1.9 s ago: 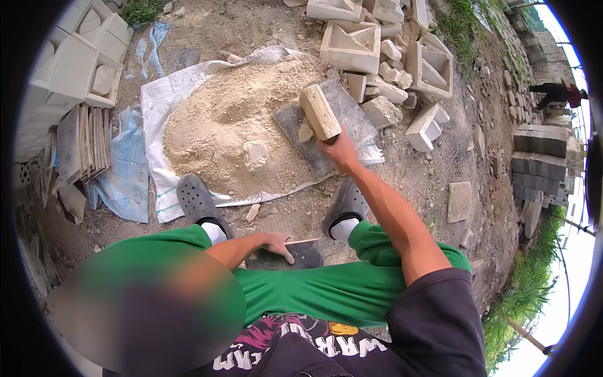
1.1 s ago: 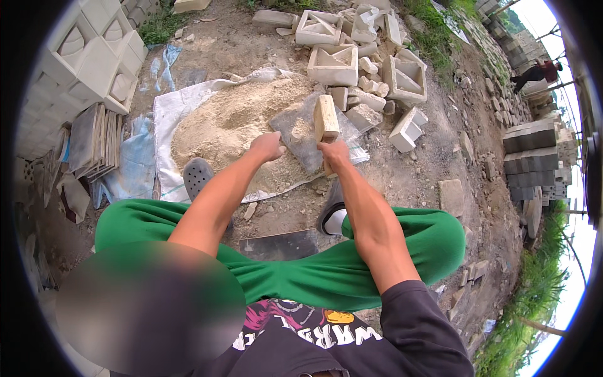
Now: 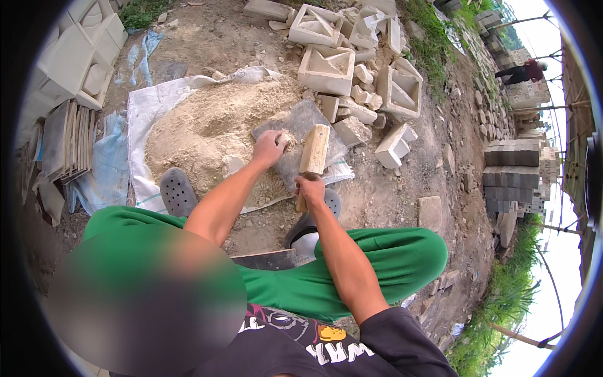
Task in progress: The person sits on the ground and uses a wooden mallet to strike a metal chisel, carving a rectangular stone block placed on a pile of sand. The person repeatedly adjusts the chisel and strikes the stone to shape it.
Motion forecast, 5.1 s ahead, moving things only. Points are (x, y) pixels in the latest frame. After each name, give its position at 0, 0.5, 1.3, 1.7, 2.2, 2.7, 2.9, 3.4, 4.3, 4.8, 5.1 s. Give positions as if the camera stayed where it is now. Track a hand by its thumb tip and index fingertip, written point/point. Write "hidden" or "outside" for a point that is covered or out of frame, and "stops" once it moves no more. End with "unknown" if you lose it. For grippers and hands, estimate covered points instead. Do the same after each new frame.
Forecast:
wooden mallet: (315, 153) (309, 127) (298, 136) (298, 140) (300, 142) (302, 143) (299, 124) (300, 126) (298, 129) (299, 128) (306, 130)
left hand: (285, 143)/(281, 132) (280, 144)/(275, 141) stops
right hand: (296, 177)/(300, 177) (297, 161)/(302, 162) (293, 166)/(298, 170) (293, 165)/(298, 165) (292, 167)/(298, 168) (295, 165)/(300, 166) (295, 157)/(299, 159) (296, 159)/(301, 162) (297, 161)/(301, 163) (297, 160)/(301, 165) (295, 157)/(300, 158)

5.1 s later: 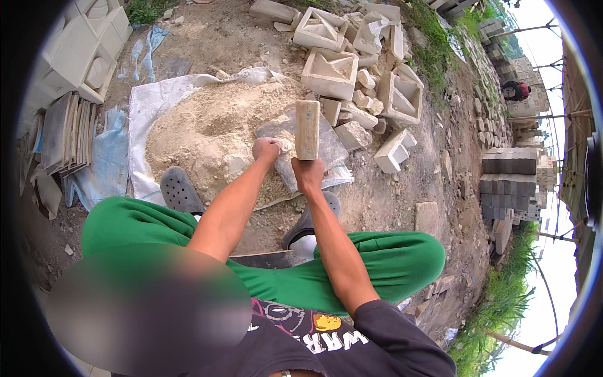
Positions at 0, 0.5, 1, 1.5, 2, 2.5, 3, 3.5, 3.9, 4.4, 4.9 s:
wooden mallet: (307, 131) (307, 127) (312, 123) (311, 126) (309, 122) (304, 127) (308, 124) (305, 127) (296, 144) (313, 141) (314, 125)
right hand: (295, 158)/(300, 159) (294, 158)/(301, 155) (297, 153)/(302, 155) (294, 156)/(298, 159) (296, 156)/(301, 158) (293, 157)/(298, 155) (295, 157)/(298, 158) (292, 158)/(298, 157) (287, 175)/(292, 176) (299, 171)/(301, 172) (301, 157)/(305, 160)

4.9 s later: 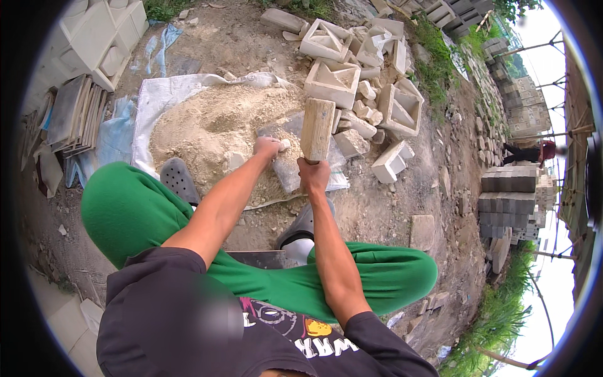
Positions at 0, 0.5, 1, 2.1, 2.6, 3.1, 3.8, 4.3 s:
wooden mallet: (317, 131) (318, 131) (321, 121) (316, 119) (314, 126) (308, 141) (307, 128) (311, 131)
right hand: (302, 161)/(305, 164) (302, 159)/(304, 164) (304, 152)/(308, 157) (301, 151)/(306, 154) (298, 157)/(303, 159) (296, 171)/(298, 174) (295, 157)/(302, 157) (296, 160)/(303, 157)

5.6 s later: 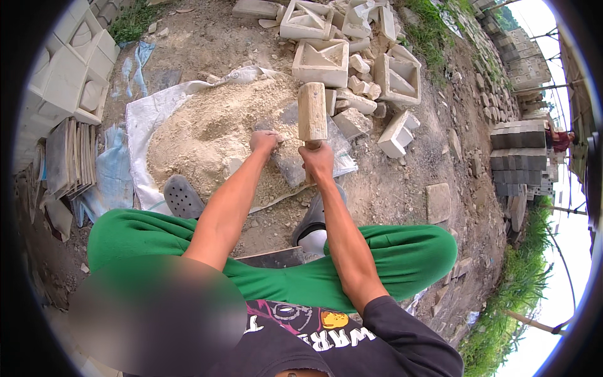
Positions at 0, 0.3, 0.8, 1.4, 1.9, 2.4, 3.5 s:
wooden mallet: (312, 113) (300, 129) (299, 128) (296, 125) (293, 127) (290, 133) (301, 117)
left hand: (280, 138)/(277, 136) (280, 138)/(278, 136) (278, 137)/(275, 135) (281, 137)/(277, 135) (278, 137)/(275, 135) (277, 135)/(274, 131) (265, 173)/(259, 170)
right hand: (301, 148)/(305, 150) (296, 160)/(301, 160) (293, 160)/(297, 161) (296, 157)/(300, 157) (292, 160)/(297, 159) (289, 168)/(295, 166) (291, 154)/(295, 155)

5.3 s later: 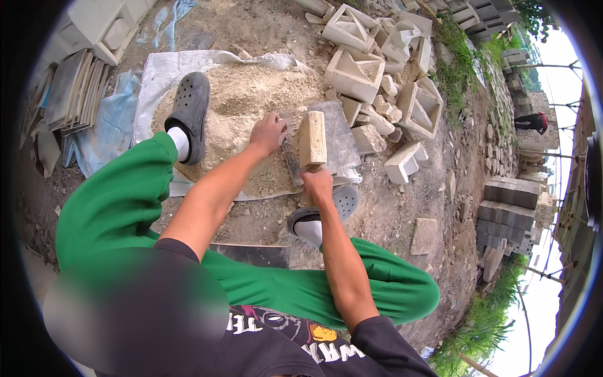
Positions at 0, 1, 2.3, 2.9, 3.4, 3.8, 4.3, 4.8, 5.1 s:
wooden mallet: (313, 141) (325, 136) (309, 132) (313, 126) (308, 127) (318, 123) (315, 129) (344, 140) (326, 139)
left hand: (284, 134)/(282, 129) (284, 143)/(285, 134) (282, 122)/(282, 116) (280, 122)/(278, 119) (277, 125)/(275, 119) (280, 136)/(275, 123) (280, 145)/(272, 135) (289, 134)/(283, 113) (295, 147)/(295, 128)
right hand: (302, 173)/(311, 170) (314, 170)/(318, 170) (304, 164)/(311, 161) (308, 153)/(313, 153) (305, 158)/(311, 158) (308, 156)/(314, 157) (310, 160)/(315, 160) (330, 170)/(335, 172) (318, 172)/(324, 171)

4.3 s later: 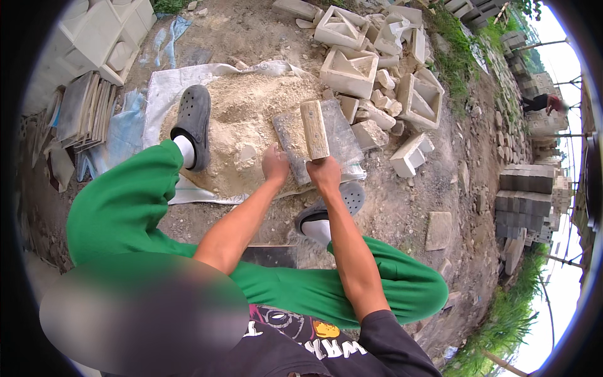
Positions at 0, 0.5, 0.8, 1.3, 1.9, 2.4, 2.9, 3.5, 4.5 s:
wooden mallet: (315, 131) (346, 140) (328, 141) (320, 126) (311, 127) (307, 123) (309, 118) (317, 119) (310, 127)
left hand: (283, 151)/(275, 141) (291, 138)/(284, 119) (298, 151)/(297, 132) (280, 140)/(271, 124) (241, 147)/(232, 135) (249, 158)/(232, 148) (287, 173)/(279, 173) (304, 174)/(301, 178) (304, 175)/(301, 182)
right hand: (312, 162)/(318, 162) (335, 171)/(341, 173) (323, 174)/(329, 173) (313, 158)/(319, 157) (314, 163)/(321, 163) (308, 160)/(314, 161) (308, 154)/(314, 154) (314, 153)/(319, 156) (314, 161)/(320, 165)

